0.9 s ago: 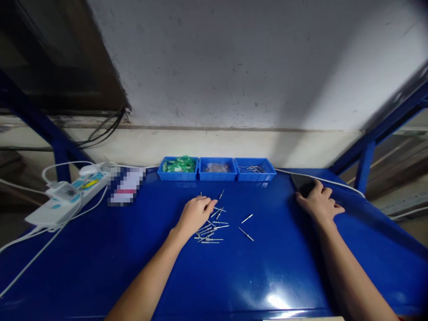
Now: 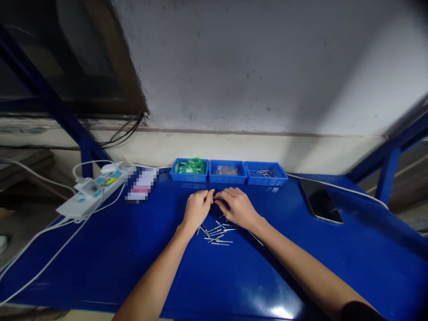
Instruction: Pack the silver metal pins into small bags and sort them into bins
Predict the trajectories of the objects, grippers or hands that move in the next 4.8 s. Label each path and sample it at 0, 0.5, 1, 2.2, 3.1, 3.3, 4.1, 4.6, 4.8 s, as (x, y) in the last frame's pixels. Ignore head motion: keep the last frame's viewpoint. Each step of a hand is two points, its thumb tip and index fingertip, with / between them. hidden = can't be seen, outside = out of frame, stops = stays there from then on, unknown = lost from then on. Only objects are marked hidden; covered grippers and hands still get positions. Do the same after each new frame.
silver metal pin: (215, 197) (222, 196) (237, 182) hidden hidden hidden hidden hidden hidden
silver metal pin: hidden hidden (207, 213) (228, 202) (231, 206) (234, 206) (263, 176) hidden hidden
left hand: (214, 191)/(213, 204) (217, 197)/(221, 198) (210, 207)/(206, 207) (222, 201)/(223, 206) (225, 203)/(224, 210) (227, 205)/(228, 205) (230, 206)/(229, 205) (231, 212)/(230, 214) (228, 215)/(227, 212)
right hand: (220, 200)/(217, 200) (226, 199)/(223, 200) (244, 185)/(243, 187) (249, 192)/(250, 192) (239, 209)/(236, 208) (241, 208)/(238, 211) (265, 180)/(265, 177) (311, 211)/(336, 210) (311, 212)/(332, 212)

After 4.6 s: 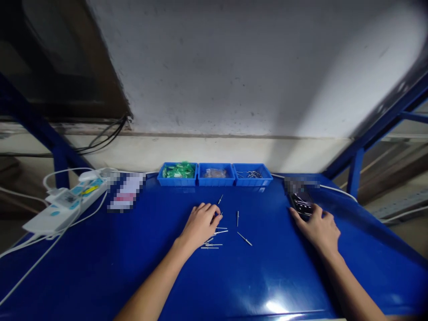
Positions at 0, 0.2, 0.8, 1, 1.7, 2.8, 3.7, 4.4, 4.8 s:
left hand: (220, 216)/(218, 218) (216, 219)/(215, 216) (211, 206)/(211, 211) (205, 201)/(204, 211) (209, 205)/(211, 210) (207, 204)/(208, 208) (209, 205)/(210, 205) (210, 204)/(210, 202) (210, 203)/(208, 211)
right hand: (293, 209)/(313, 207) (292, 210)/(310, 208) (222, 216)/(221, 209) (213, 207)/(212, 207) (220, 209)/(217, 206) (219, 209)/(218, 209) stops

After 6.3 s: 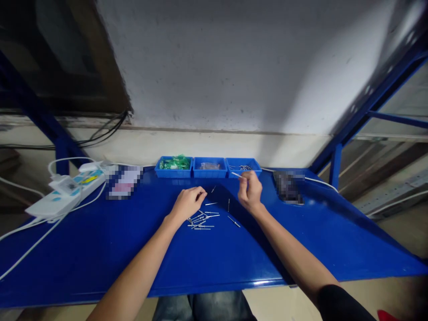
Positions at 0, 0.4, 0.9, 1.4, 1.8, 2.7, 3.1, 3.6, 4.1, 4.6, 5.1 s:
silver metal pin: (211, 203) (211, 203) (211, 204) (211, 199) (211, 199) (209, 198) (208, 197) (207, 196) (202, 190) (205, 191) (206, 190)
left hand: (205, 193)/(206, 196) (209, 204)/(209, 202) (207, 202)/(206, 204) (204, 198)/(204, 202) (204, 197)/(205, 202) (202, 197)/(203, 201) (202, 196)/(202, 201) (201, 194)/(202, 198) (200, 188)/(202, 190) stops
right hand: (242, 177)/(237, 179) (248, 180)/(255, 177) (261, 185)/(277, 185) (238, 187)/(247, 180) (279, 189)/(296, 184) (281, 198)/(294, 195) (282, 197)/(299, 193) (272, 197)/(284, 189) (207, 191)/(206, 192) (210, 193)/(208, 194) (210, 193)/(209, 194)

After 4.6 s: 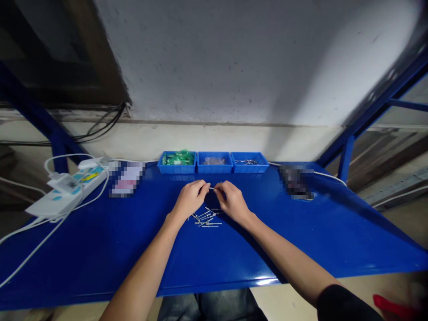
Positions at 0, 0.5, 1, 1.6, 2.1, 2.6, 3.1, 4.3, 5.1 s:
silver metal pin: (212, 188) (213, 188) (213, 188) (211, 189) (239, 160) hidden hidden hidden hidden
left hand: (208, 184)/(207, 193) (209, 185)/(208, 193) (208, 185)/(208, 191) (207, 184)/(206, 193) (206, 182)/(205, 194) (209, 189)/(209, 196) (206, 187)/(207, 195) (199, 208)/(202, 204) (198, 186)/(199, 190)
right hand: (217, 190)/(215, 191) (218, 191)/(216, 191) (217, 191)/(216, 188) (216, 193)/(215, 191) (243, 165)/(241, 165) (270, 189)/(274, 186) (286, 199)/(292, 197) (222, 189)/(220, 187) (204, 189)/(201, 186)

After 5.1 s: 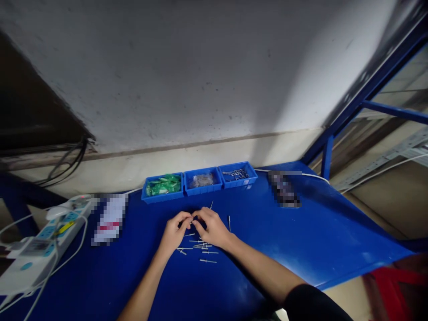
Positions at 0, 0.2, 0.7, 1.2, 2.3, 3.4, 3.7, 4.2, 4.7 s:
left hand: (190, 217)/(191, 219) (188, 216)/(188, 214) (188, 216)/(189, 216) (191, 218)/(193, 219) (189, 220)/(192, 217) (190, 222)/(192, 223) (190, 222)/(192, 223) (198, 232)/(198, 230) (191, 239)/(191, 238)
right hand: (195, 221)/(192, 218) (196, 224)/(193, 223) (216, 217)/(213, 212) (281, 203)/(294, 197) (200, 222)/(200, 222) (199, 225)/(199, 224) (197, 226)/(198, 224) (235, 182)/(240, 175) (277, 206)/(296, 197)

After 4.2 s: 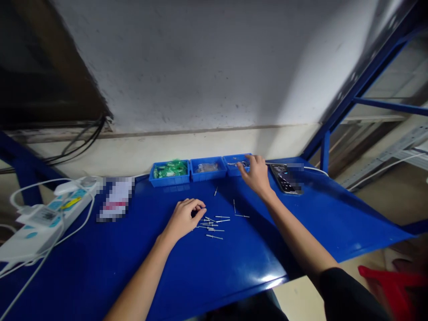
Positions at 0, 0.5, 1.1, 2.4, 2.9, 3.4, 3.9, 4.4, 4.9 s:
silver metal pin: hidden (199, 218) (204, 207) (202, 210) (203, 211) (202, 207) (206, 204) (207, 207) (210, 201)
left hand: (205, 209)/(205, 210) (198, 218)/(198, 218) (205, 208)/(203, 210) (194, 203)/(194, 212) (199, 203)/(195, 214) (198, 201)/(195, 214) (199, 203)/(200, 205) (201, 204)/(200, 211) (201, 206)/(202, 211)
right hand: (242, 164)/(246, 158) (281, 193)/(299, 185) (218, 209)/(215, 202) (280, 189)/(297, 180) (282, 192)/(295, 184) (204, 210)/(203, 208) (209, 211)/(208, 205) (213, 208)/(212, 209) (221, 204)/(218, 205)

